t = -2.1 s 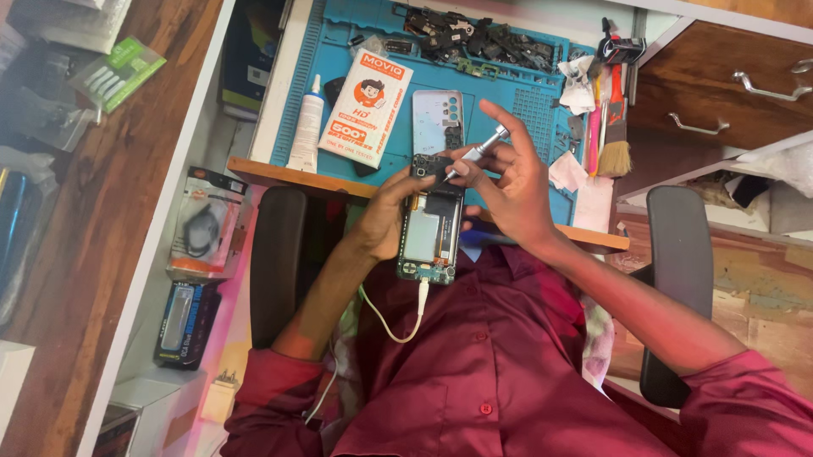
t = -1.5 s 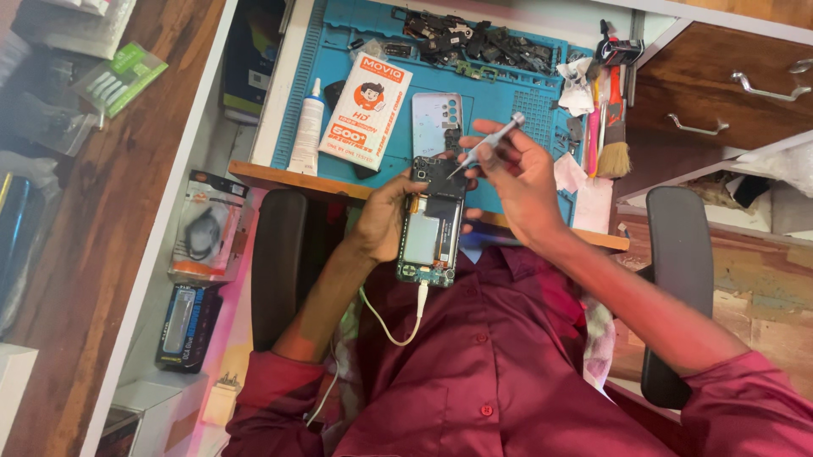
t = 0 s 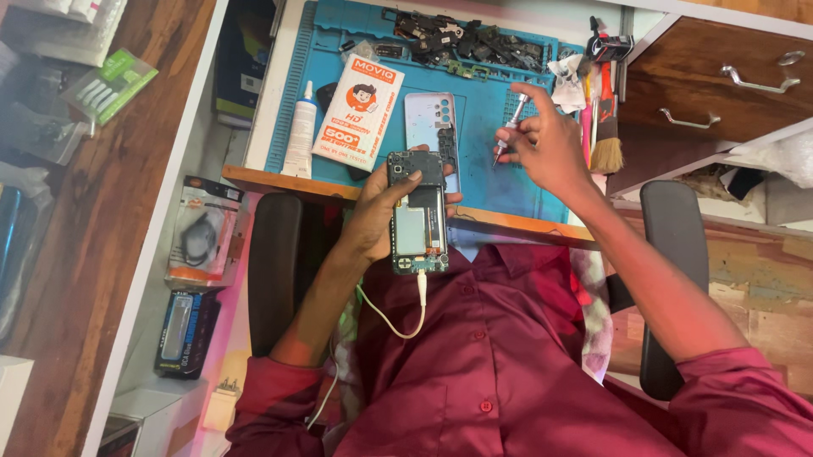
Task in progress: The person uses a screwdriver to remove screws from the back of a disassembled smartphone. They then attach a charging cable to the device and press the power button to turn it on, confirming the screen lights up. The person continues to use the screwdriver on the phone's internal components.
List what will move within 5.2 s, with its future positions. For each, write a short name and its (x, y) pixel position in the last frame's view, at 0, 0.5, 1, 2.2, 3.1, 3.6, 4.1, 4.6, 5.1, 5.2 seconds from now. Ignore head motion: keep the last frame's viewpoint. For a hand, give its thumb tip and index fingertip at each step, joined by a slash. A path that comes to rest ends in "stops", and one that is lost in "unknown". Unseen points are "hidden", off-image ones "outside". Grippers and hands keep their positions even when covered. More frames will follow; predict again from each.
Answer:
silver precision screwdriver: (511, 128) (474, 144) (451, 155) (454, 157) (456, 156) (456, 156) (456, 156) (445, 165) (428, 173) (424, 175)
right hand: (503, 133)/(512, 88) (479, 139)/(479, 102) (453, 155)/(468, 109) (454, 162)/(476, 111) (456, 160)/(478, 113) (454, 161)/(475, 112) (455, 161)/(478, 112) (441, 177)/(462, 118) (432, 187)/(421, 151) (444, 182)/(417, 160)

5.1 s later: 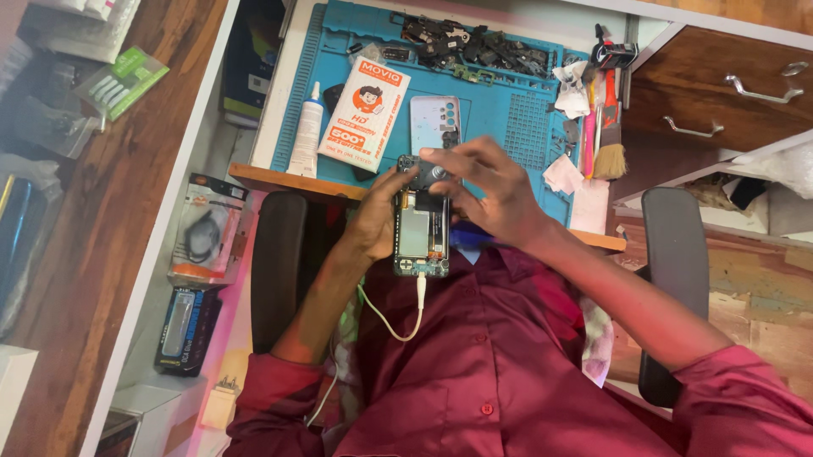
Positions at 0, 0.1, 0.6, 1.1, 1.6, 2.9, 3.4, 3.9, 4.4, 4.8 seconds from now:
disassembled smartphone: (422, 217) (422, 217) (420, 217) (420, 218) (421, 217) (422, 219) (431, 211) (430, 170) (468, 131) (474, 137)
silver precision screwdriver: (434, 174) (432, 177) (433, 171) (430, 176) (422, 176) (431, 172) (515, 156) stops
white charging cable: (399, 339) (399, 339) (395, 341) (398, 341) (400, 337) (400, 339) (402, 337) (425, 281) (427, 294) (430, 301)
left hand: (413, 166)/(435, 162) (411, 166)/(432, 164) (397, 154)/(441, 168) (395, 159)/(437, 174) (399, 155)/(434, 165) (398, 156)/(435, 165) (439, 176)/(436, 132) (423, 100)/(366, 54) (472, 106)/(363, 7) (474, 111)/outside
right hand: (438, 189)/(428, 153) (450, 183)/(424, 161) (438, 184)/(424, 146) (446, 177)/(420, 154) (447, 182)/(414, 162) (444, 171)/(414, 145) (502, 165)/(508, 126) (427, 259)/(440, 156) (465, 218)/(466, 156) (466, 237)/(468, 165)

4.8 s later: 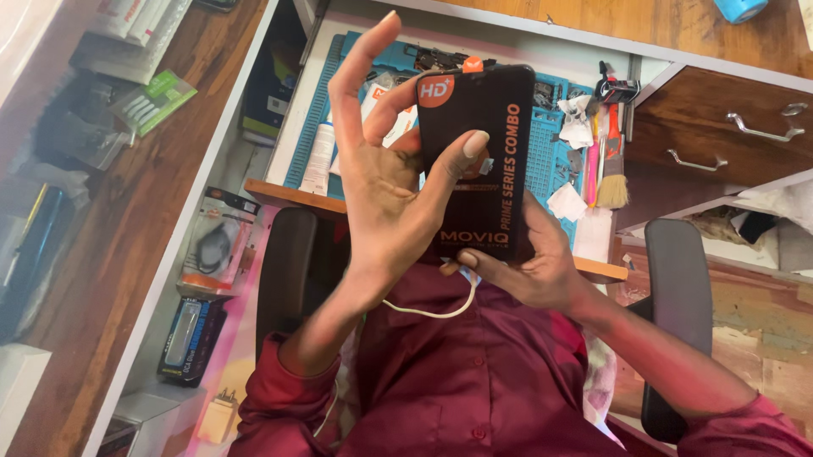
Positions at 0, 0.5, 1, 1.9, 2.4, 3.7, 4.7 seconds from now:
disassembled smartphone: (478, 161) (476, 163) (460, 184) (477, 143) (431, 137) (468, 152) (470, 156)
white charging cable: (432, 315) (429, 307) (423, 302) (437, 287) (426, 289) (368, 275) (367, 275)
left hand: (477, 138)/(381, 33) (476, 137)/(407, 44) (469, 142)/(468, 124) (507, 149)/(440, 91) (441, 158)/(435, 116) (494, 187)/(461, 112) (503, 193)/(458, 116)
right hand: (469, 254)/(472, 187) (468, 245)/(467, 197) (459, 254)/(454, 208) (477, 211)/(485, 175) (467, 205)/(480, 143) (497, 183)/(499, 152) (497, 183)/(492, 154)

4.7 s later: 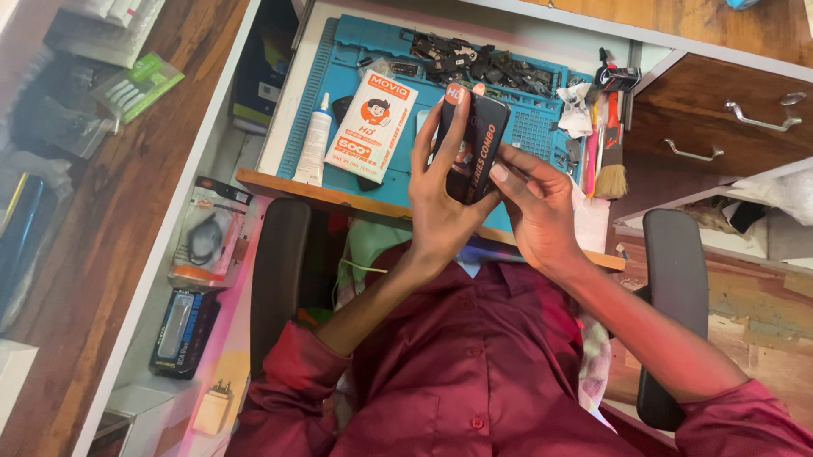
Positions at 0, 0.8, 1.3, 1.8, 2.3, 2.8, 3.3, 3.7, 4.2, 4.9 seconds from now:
disassembled smartphone: (473, 146) (477, 149) (470, 149) (456, 141) (351, 117) (322, 105) (357, 117) (429, 149) (442, 153) (373, 120)
silver precision screwdriver: hidden hidden hidden (518, 166) (544, 152) (532, 150) stops
white charging cable: (366, 268) (369, 254) (368, 256) (364, 255) (376, 250) (360, 251) (389, 258) (410, 281) (417, 281) (401, 258)
left hand: (506, 184)/(462, 104) (489, 173)/(470, 123) (492, 177)/(439, 118) (481, 170)/(414, 101) (353, 121)/(361, 81) (315, 118)/(324, 48) (356, 133)/(359, 56) (425, 172)/(454, 118) (463, 162)/(451, 106) (388, 123)/(384, 88)
right hand: (500, 174)/(495, 144) (503, 179)/(498, 154) (499, 178)/(491, 155) (494, 184)/(506, 150) (536, 166)/(540, 131) (464, 197)/(471, 168) (452, 201)/(448, 191) (461, 204)/(451, 196) (460, 201)/(458, 198) (479, 175)/(477, 176)

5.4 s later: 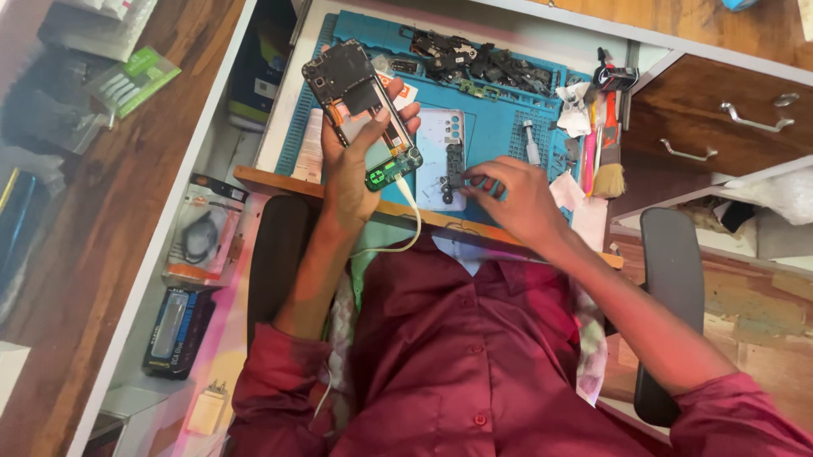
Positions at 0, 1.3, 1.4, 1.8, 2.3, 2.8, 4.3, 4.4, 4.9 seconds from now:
disassembled smartphone: (363, 116) (392, 136) (394, 136) (392, 145) (393, 149) (395, 144) (390, 141) (389, 141) (382, 141)
white charging cable: (406, 248) (410, 266) (410, 269) (406, 269) (405, 273) (407, 269) stops
black plastic phone speaker cover: (455, 166) (458, 153) (457, 154) (474, 153) (471, 141) (471, 142) (411, 188) (409, 188) (401, 190)
left hand: (383, 112)/(376, 80) (413, 136)/(403, 104) (417, 137)/(407, 106) (413, 143)/(404, 116) (413, 147)/(404, 122) (411, 140)/(409, 115) (405, 138)/(395, 108) (406, 138)/(397, 108) (403, 137)/(386, 108)
right hand: (468, 193)/(467, 176) (466, 176)/(459, 127) (461, 176)/(459, 130) (462, 167)/(470, 145) (477, 133)/(462, 140) (480, 128)/(474, 135) (430, 197)/(423, 167) (431, 197)/(423, 168) (431, 195)/(414, 183)

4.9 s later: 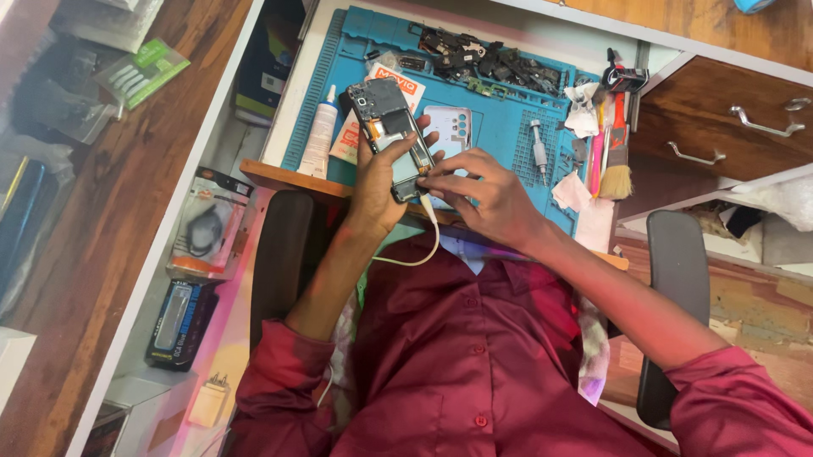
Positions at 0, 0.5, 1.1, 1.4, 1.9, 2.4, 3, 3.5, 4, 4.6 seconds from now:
disassembled smartphone: (391, 140) (394, 148) (389, 146) (386, 148) (381, 138) (378, 141) (357, 151) (383, 143) (391, 148) (429, 144)
white charging cable: (415, 264) (421, 266) (426, 262) (424, 263) (431, 258) (425, 260) (423, 251) (426, 251) (431, 263) (417, 274)
black plastic phone speaker cover: (410, 189) (421, 199) (422, 194) (421, 198) (423, 189) (416, 198) (412, 201) (424, 197) (435, 190) hidden
left hand: (412, 137)/(396, 107) (404, 132)/(416, 141) (409, 132)/(399, 124) (408, 136)/(399, 132) (410, 139)/(418, 103) (411, 148)/(399, 84) (379, 167)/(358, 97) (391, 132)/(398, 93) (383, 125)/(390, 104) (461, 174)/(406, 98)
right hand: (440, 195)/(423, 183) (425, 218)/(424, 194) (428, 209)/(432, 183) (427, 213)/(427, 187) (450, 175)/(438, 167) (448, 182)/(439, 175) (445, 204)/(443, 185) (448, 183)/(448, 166) (431, 202)/(441, 180) (484, 147)/(473, 133)

